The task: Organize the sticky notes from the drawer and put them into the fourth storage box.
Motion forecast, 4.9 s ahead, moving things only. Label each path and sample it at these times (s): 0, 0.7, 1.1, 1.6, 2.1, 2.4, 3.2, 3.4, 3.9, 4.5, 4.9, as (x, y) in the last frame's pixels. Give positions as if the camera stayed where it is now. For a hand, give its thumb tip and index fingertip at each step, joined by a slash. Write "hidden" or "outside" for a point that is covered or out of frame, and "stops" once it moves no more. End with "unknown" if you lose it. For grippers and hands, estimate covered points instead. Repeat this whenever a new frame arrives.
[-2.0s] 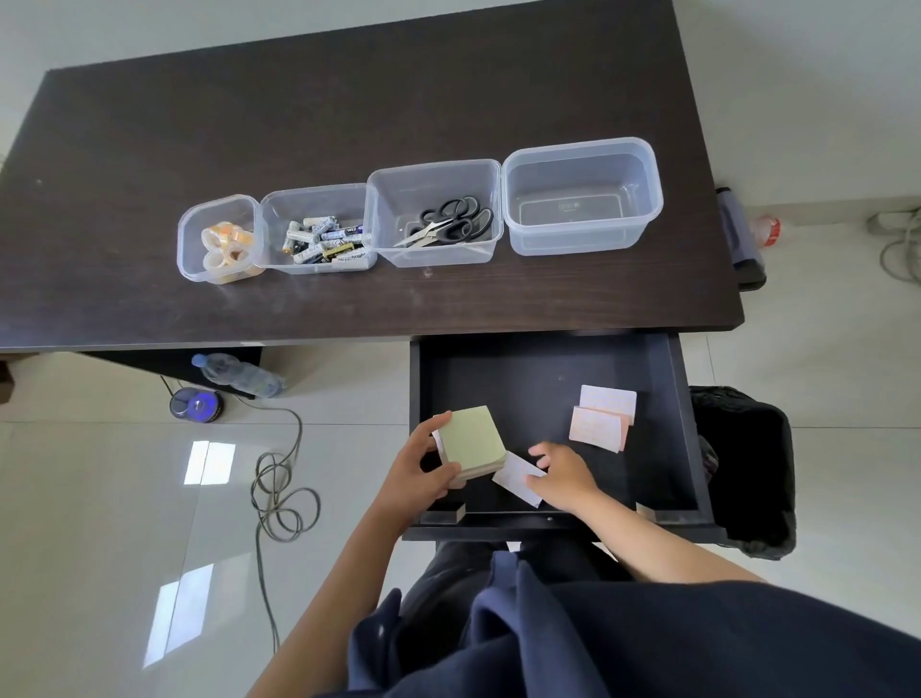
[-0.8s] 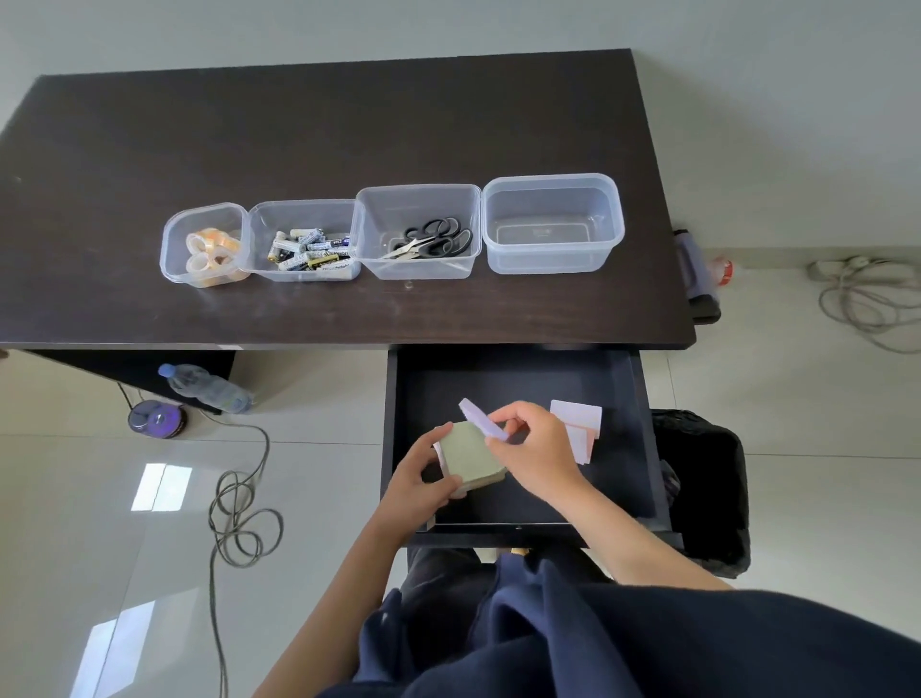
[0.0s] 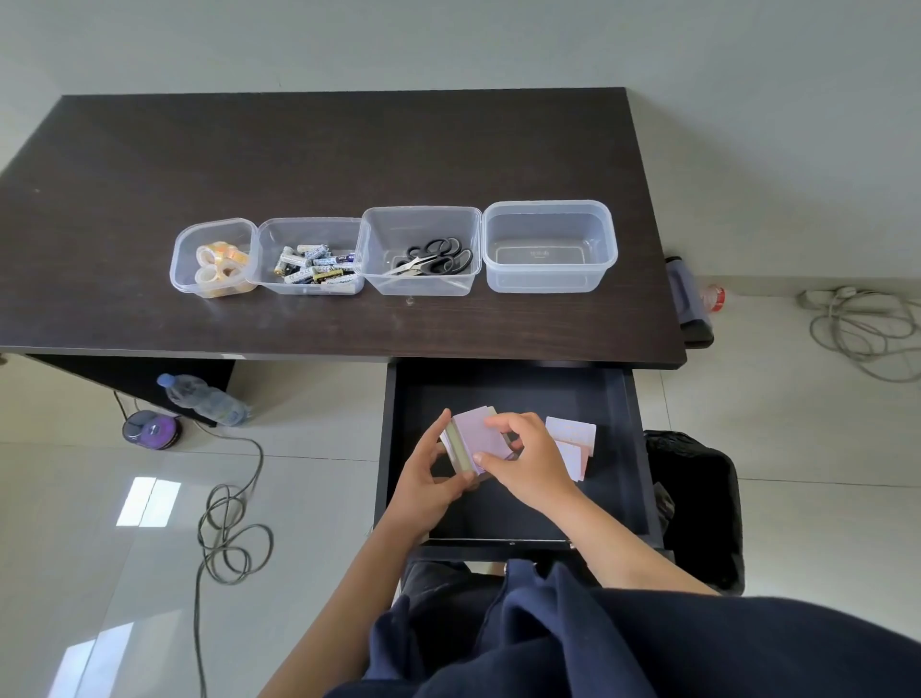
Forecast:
pink sticky note pad: (571, 459) (571, 459) (571, 459) (571, 459) (571, 459) (571, 459) (556, 453) (561, 447) (517, 413) (499, 428) (501, 421)
left hand: (481, 473)/(454, 412) (481, 475)/(452, 412) (480, 469)/(452, 405) (477, 469)/(451, 401) (448, 445)/(446, 406) (460, 444)/(462, 421) (471, 467)/(461, 424) (473, 467)/(464, 424) (490, 480)/(481, 427) (490, 474)/(467, 419) (498, 470)/(472, 414)
right hand: (475, 452)/(485, 422) (474, 455)/(486, 414) (474, 449)/(488, 402) (466, 451)/(480, 407) (470, 454)/(474, 414) (472, 457)/(479, 416) (569, 466)/(560, 443) (557, 462)/(561, 459) (501, 420)/(522, 424) (501, 428)/(507, 415) (505, 426)/(506, 407)

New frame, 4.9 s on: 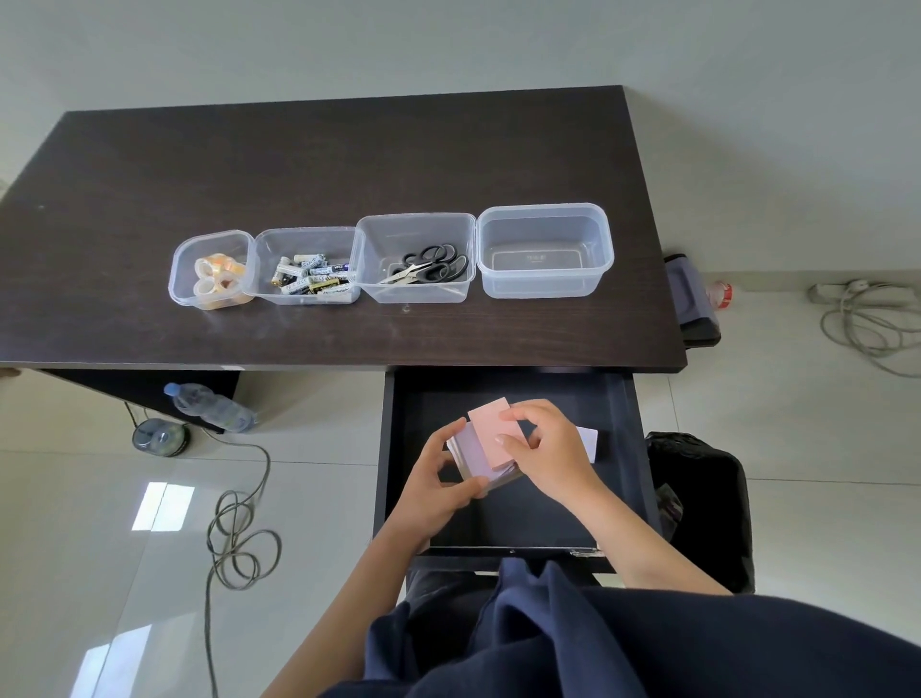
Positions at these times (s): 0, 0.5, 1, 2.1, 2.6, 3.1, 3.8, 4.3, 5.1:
stack of sticky notes with green top: (475, 462) (480, 451) (487, 448) (489, 452) (475, 468) (464, 470) (466, 479) (470, 478) (490, 456)
pink sticky note pad: (497, 430) (491, 431) (490, 431) (480, 447) (465, 459) (453, 460) (461, 467) (452, 460) (469, 433)
lilac sticky note pad: (584, 443) (584, 443) (584, 443) (584, 443) (564, 441) (535, 428) (489, 447) (479, 444) (496, 435)
left hand: (494, 479)/(468, 423) (492, 468)/(467, 414) (494, 466)/(463, 408) (476, 464)/(468, 431) (458, 478)/(453, 445) (445, 478)/(444, 446) (462, 475)/(458, 442) (471, 471)/(456, 431) (488, 451)/(468, 399)
right hand: (501, 434)/(502, 414) (496, 436)/(502, 403) (491, 434)/(500, 410) (505, 433)/(501, 421) (570, 465)/(568, 430) (539, 445)/(546, 432) (521, 437)/(508, 443) (504, 450)/(499, 437) (511, 451)/(510, 434)

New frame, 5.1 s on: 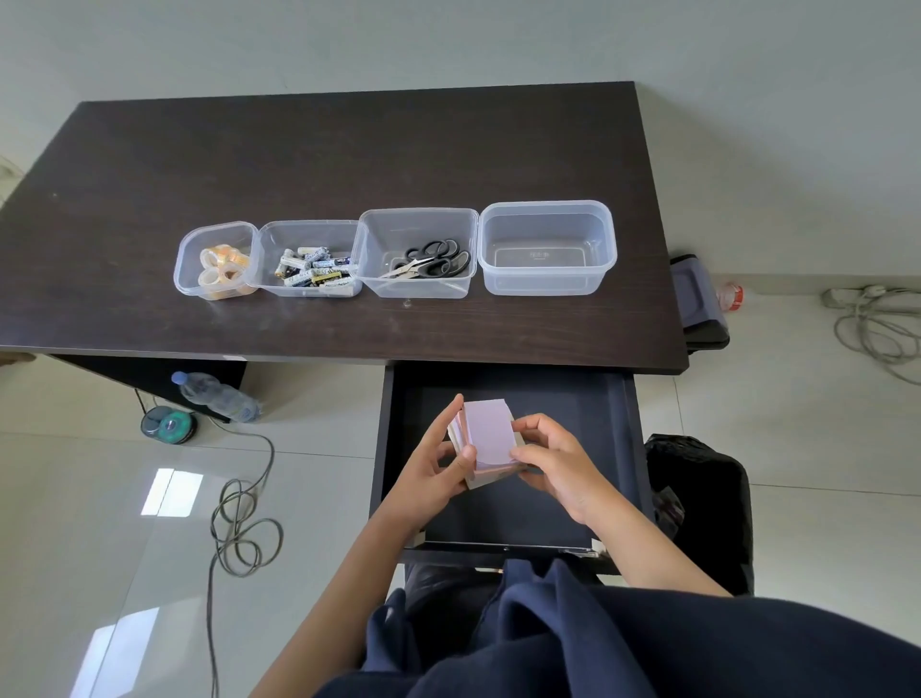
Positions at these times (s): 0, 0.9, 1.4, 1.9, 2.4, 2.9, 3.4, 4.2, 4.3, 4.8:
stack of sticky notes with green top: (485, 453) (503, 454) (524, 355) (534, 236) (527, 263) (529, 254) (527, 255) (525, 254) (524, 252) (518, 257)
pink sticky note pad: (463, 429) (486, 366) (499, 329) hidden hidden hidden hidden hidden hidden hidden
lilac sticky note pad: (491, 432) (504, 434) (524, 330) (505, 221) (499, 243) stops
left hand: (482, 448)/(464, 395) (493, 451)/(494, 403) (481, 330)/(473, 286) (482, 263)/(485, 244) (479, 265)/(481, 246) (480, 264)/(481, 244) (481, 262)/(481, 243) (483, 264)/(481, 244) (483, 262)/(483, 242) (453, 339)/(454, 313)
right hand: (506, 448)/(507, 432) (496, 433)/(501, 405) (519, 332)/(528, 312) (504, 225)/(519, 205) (492, 247)/(514, 238) (501, 242)/(526, 226) (499, 251)/(533, 228) (505, 251)/(528, 230) (504, 251)/(526, 229) (530, 303)/(527, 288)

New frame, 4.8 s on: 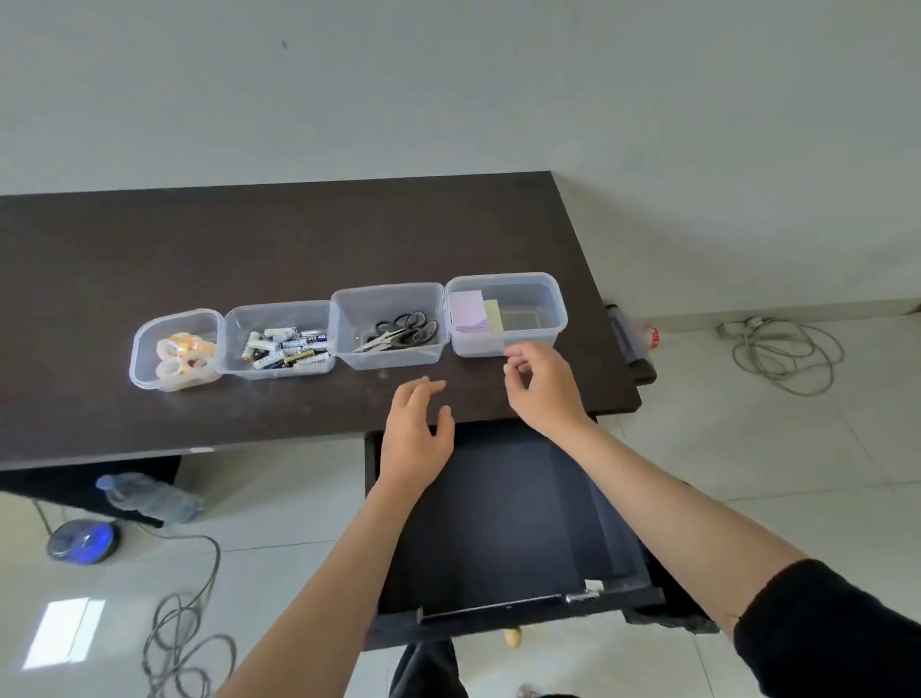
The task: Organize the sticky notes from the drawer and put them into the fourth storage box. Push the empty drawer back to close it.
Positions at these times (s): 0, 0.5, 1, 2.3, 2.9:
black desk drawer: (504, 522) (504, 522) (505, 512) (483, 444) (463, 442)
left hand: (445, 407)/(442, 383) (447, 643)/(424, 613) (422, 641)/(388, 615) (402, 439)/(360, 410) (397, 439)/(352, 409)
right hand: (510, 366)/(505, 353) (529, 661)/(527, 663) (497, 619)/(551, 612) (476, 445)/(502, 448) (478, 428)/(493, 431)

